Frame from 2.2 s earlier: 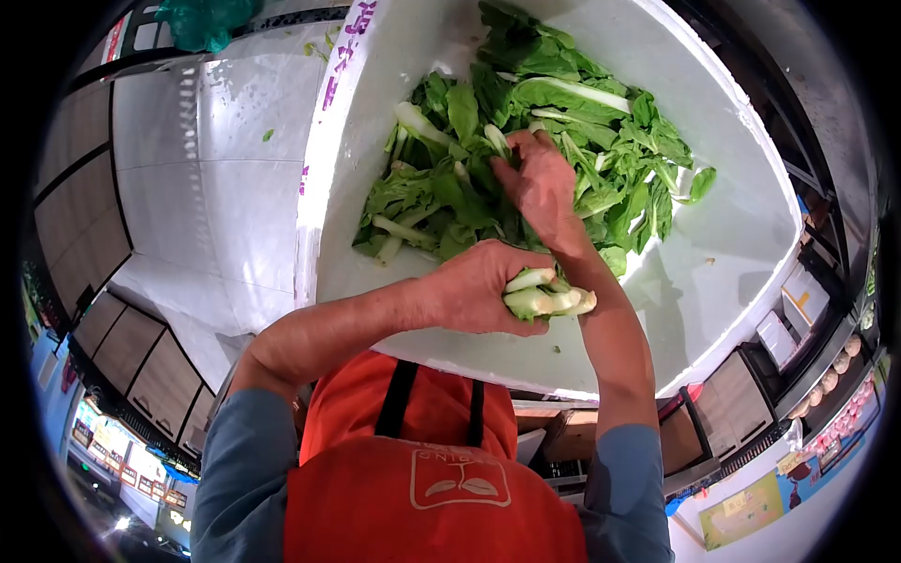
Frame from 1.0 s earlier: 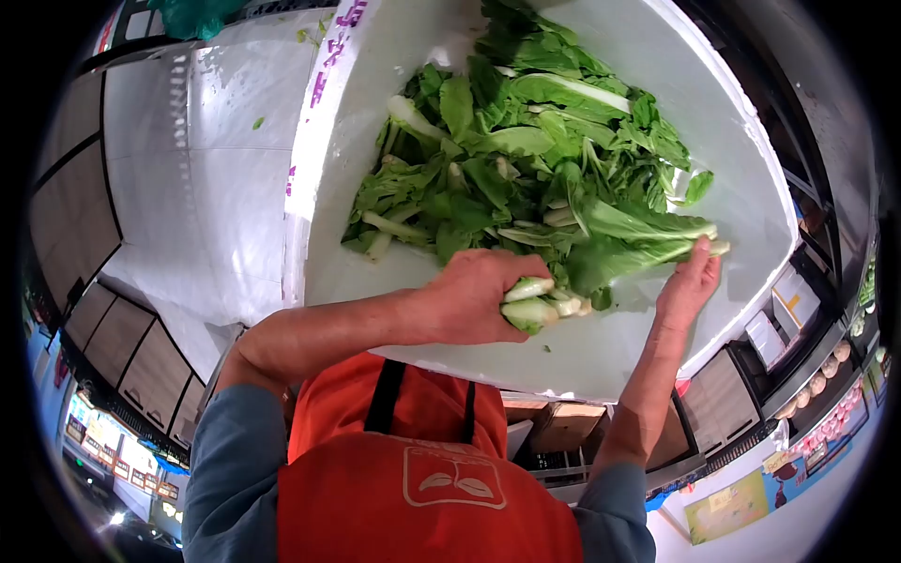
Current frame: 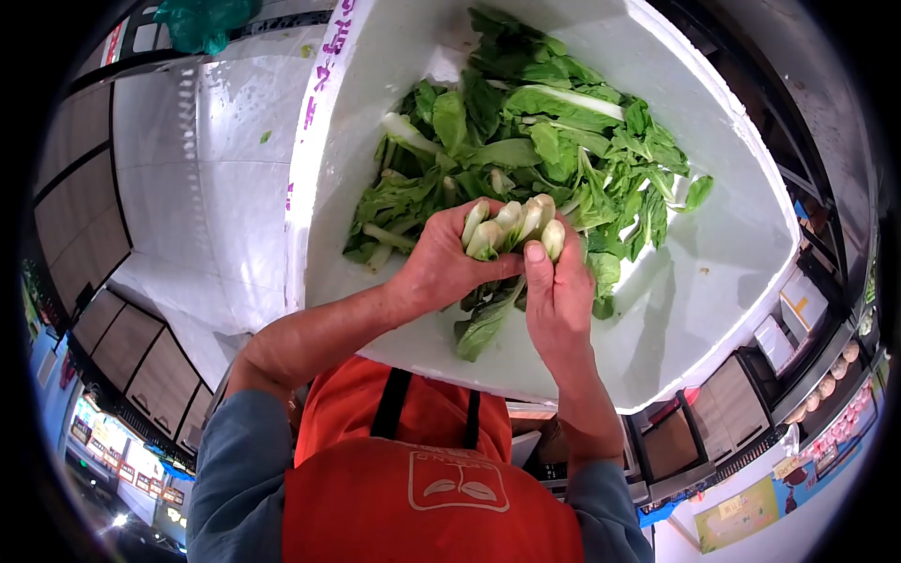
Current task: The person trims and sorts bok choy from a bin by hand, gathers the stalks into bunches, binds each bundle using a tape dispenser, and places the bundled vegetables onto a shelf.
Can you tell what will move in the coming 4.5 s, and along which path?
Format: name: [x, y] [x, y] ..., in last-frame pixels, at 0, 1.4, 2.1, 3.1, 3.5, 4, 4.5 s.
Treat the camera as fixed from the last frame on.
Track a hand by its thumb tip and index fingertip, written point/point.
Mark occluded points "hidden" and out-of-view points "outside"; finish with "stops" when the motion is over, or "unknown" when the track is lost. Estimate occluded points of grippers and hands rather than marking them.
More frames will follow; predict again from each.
bunch of bok choy: [507, 246] [499, 251] [499, 250] [502, 255] [504, 254] [509, 247] [542, 539]
pale green bok choy stalks: hidden [580, 209] [577, 189] [684, 280] [655, 192] [674, 271] [787, 455]
left hand: [526, 267]/[519, 227] [526, 290]/[522, 234] [521, 290]/[515, 240] [522, 294]/[520, 238] [522, 294]/[521, 236] [532, 288]/[529, 233] [556, 544]/[601, 513]
right hand: [534, 245]/[546, 210] [565, 216]/[566, 220] [583, 212]/[579, 202] [719, 273]/[722, 252] [644, 177]/[663, 177] [724, 274]/[721, 253] [809, 489]/[827, 454]

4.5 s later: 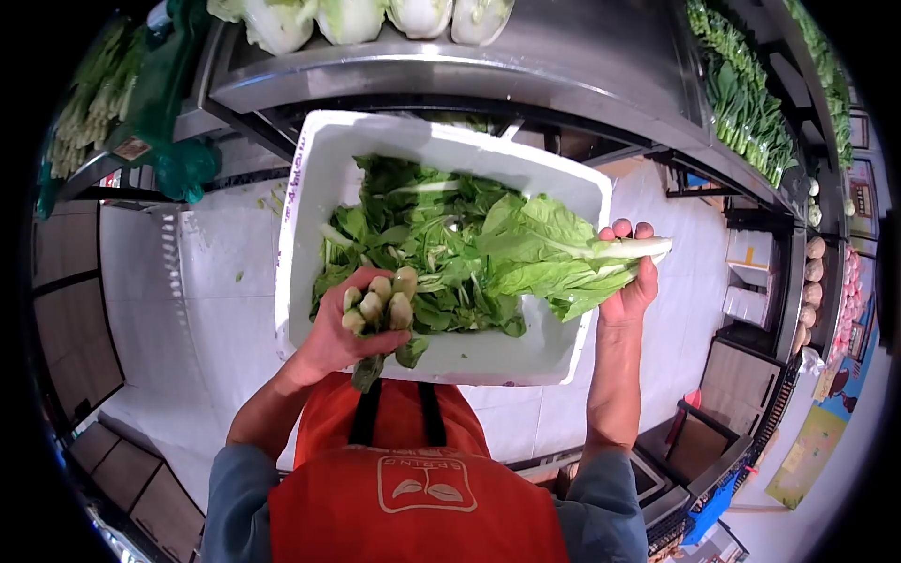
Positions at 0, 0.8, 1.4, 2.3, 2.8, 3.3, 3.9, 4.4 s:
bunch of bok choy: [383, 312] [269, 404] [221, 503] [228, 468] [224, 478] [266, 439] [294, 426] [301, 404]
pale green bok choy stalks: [577, 256] [530, 458] [261, 553] hidden hidden hidden hidden hidden
left hand: [407, 338]/[399, 285] [272, 427]/[286, 333] [249, 521]/[198, 445] [254, 477]/[195, 392] [269, 515]/[195, 380] [329, 472]/[216, 361] [311, 457]/[280, 315] [333, 458]/[343, 345]
right hand: [647, 263]/[640, 236] [514, 443]/[547, 380] [205, 533]/[222, 503] [198, 488]/[203, 446] [194, 508]/[192, 433] [205, 464]/[240, 366] [269, 409]/[287, 345] [274, 392]/[281, 316]

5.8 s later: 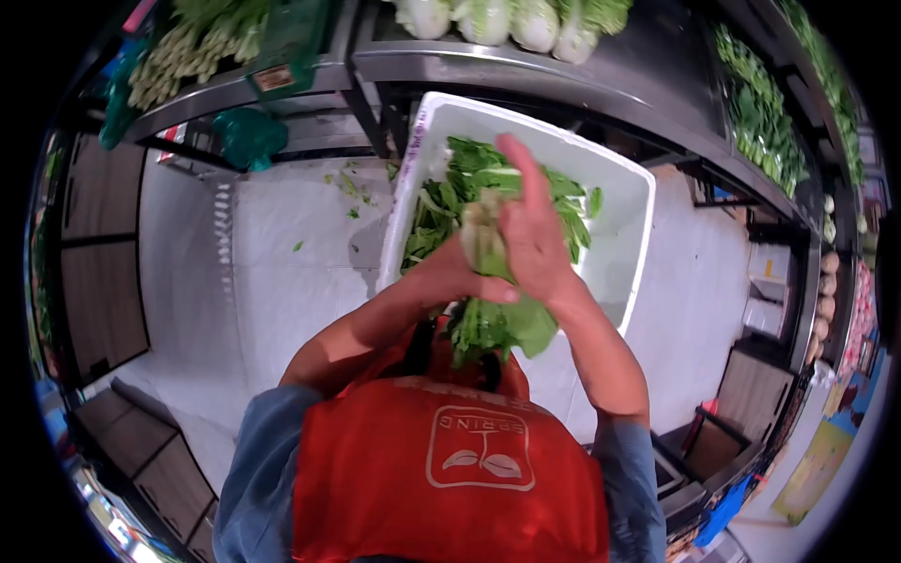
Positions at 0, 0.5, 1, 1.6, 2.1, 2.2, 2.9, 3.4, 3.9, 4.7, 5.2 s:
bunch of bok choy: [490, 267] [445, 221] [466, 232] [464, 233] [467, 231] [469, 231] [472, 240] [477, 241] [455, 259] [447, 248] [452, 251]
small bok choy stalks: hidden hidden [528, 256] [512, 247] [543, 243] [521, 248] [558, 236] [559, 242] [507, 222] [488, 218] [518, 222]
left hand: [517, 291]/[525, 230] [441, 214]/[439, 188] [463, 243]/[464, 215] [461, 250]/[468, 216] [470, 252]/[474, 224] [472, 252]/[476, 225] [477, 253]/[482, 226] [483, 262]/[490, 233] [460, 269]/[469, 263] [451, 272]/[466, 242] [451, 255]/[467, 259]
right hand: [498, 206]/[510, 145] [556, 235]/[553, 234] [527, 267]/[534, 264] [513, 247]/[511, 242] [542, 241]/[543, 238] [519, 247]/[519, 239] [573, 222]/[568, 216] [573, 222]/[563, 224] [495, 214]/[498, 214] [477, 215]/[475, 215] [508, 217]/[510, 217]

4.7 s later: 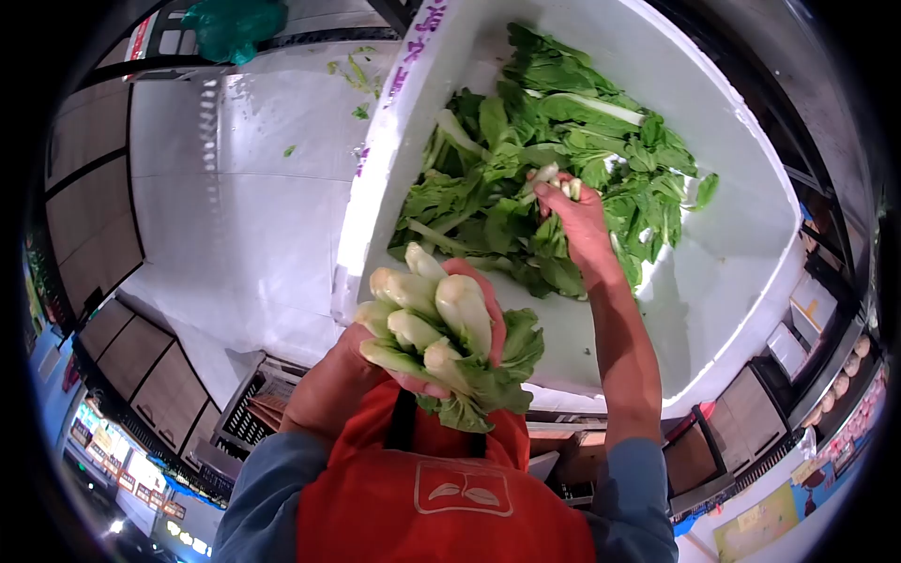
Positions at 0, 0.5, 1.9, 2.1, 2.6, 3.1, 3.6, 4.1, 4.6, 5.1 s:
bunch of bok choy: [448, 338] [464, 321] [475, 302] [468, 330] outside hidden hidden hidden hidden hidden
small bok choy stalks: [558, 197] [604, 208] [630, 218] [667, 235] [797, 456] hidden hidden hidden hidden hidden
left hand: [445, 409]/[498, 331] [456, 343]/[494, 341] [474, 367]/[520, 294] [472, 395]/[511, 301] outside unknown
right hand: [539, 187]/[534, 183] [590, 194]/[591, 191] [646, 207]/[652, 199] [685, 236]/[688, 218] unknown

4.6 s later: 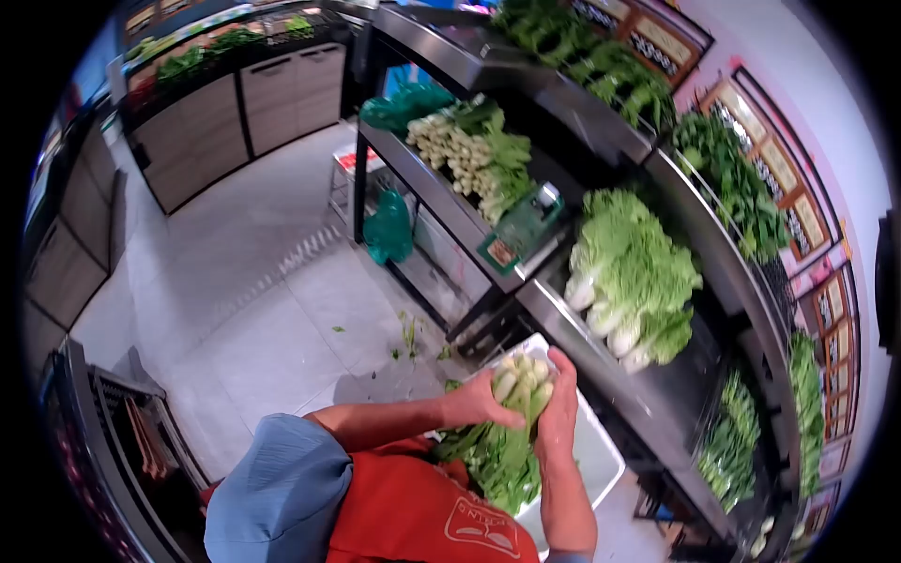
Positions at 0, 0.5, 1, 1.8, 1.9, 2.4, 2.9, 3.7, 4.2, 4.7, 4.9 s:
bunch of bok choy: [510, 415] [540, 438] [457, 365] [381, 255] [389, 253] [421, 230] [406, 222] [343, 148] [329, 150] [348, 147] [382, 154]
left hand: [522, 422]/[537, 373] [548, 460]/[563, 409] [473, 374]/[477, 349] [399, 256]/[403, 246] [407, 252]/[407, 243] [437, 233]/[429, 224] [420, 228]/[425, 205] [345, 159]/[376, 120] [337, 154]/[358, 143] [348, 148]/[369, 149] [383, 153]/[401, 156]
right hand: [564, 369]/[551, 353] [583, 420]/[578, 373] [478, 335]/[480, 323] [400, 226]/[403, 236] [411, 227]/[411, 237] [444, 206]/[438, 216] [428, 201]/[430, 206] [353, 130]/[380, 128] [338, 127]/[362, 119] [427, 143]/[443, 151] [520, 211]/[523, 228]

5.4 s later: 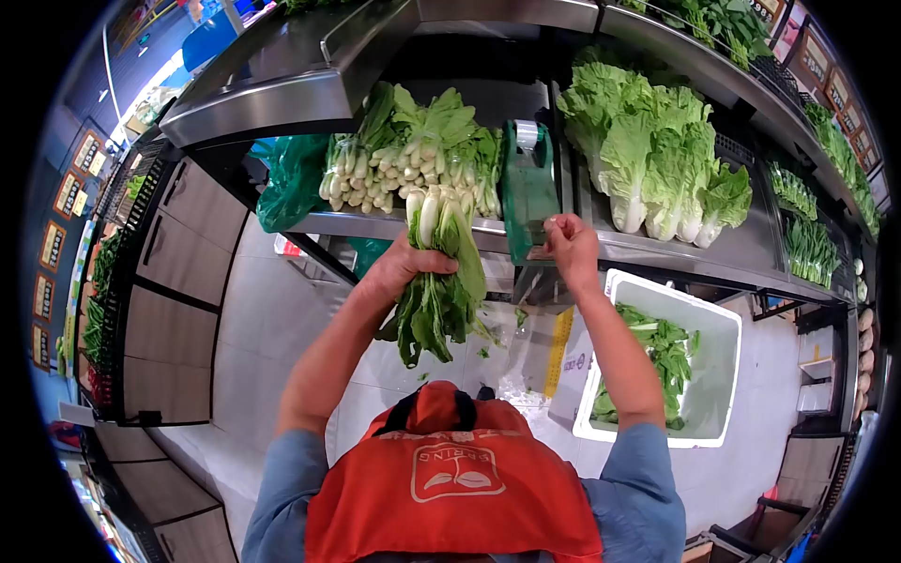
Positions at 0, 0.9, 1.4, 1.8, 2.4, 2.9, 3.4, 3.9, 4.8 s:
bunch of bok choy: [439, 267] [503, 323] [510, 341] [509, 345] [512, 358] [496, 360] [432, 343] [331, 343] [269, 415]
strip of clear tape: [538, 229] [544, 291] [533, 298] [531, 297] [532, 308] [518, 323] [462, 323] [353, 371] [258, 382]
left hand: [453, 268]/[460, 239] [527, 339]/[542, 310] [521, 358]/[538, 337] [525, 363]/[542, 343] [538, 374]/[546, 357] [507, 375]/[518, 360] [450, 348]/[450, 327] [346, 351]/[340, 314] [255, 397]/[294, 389]
right hand: [547, 224]/[548, 226] [585, 289]/[589, 277] [568, 286]/[566, 282] [548, 289]/[548, 287] [534, 250]/[531, 258] [528, 268]/[528, 278] [480, 311]/[477, 309] [366, 426]/[359, 421] [276, 413]/[266, 412]

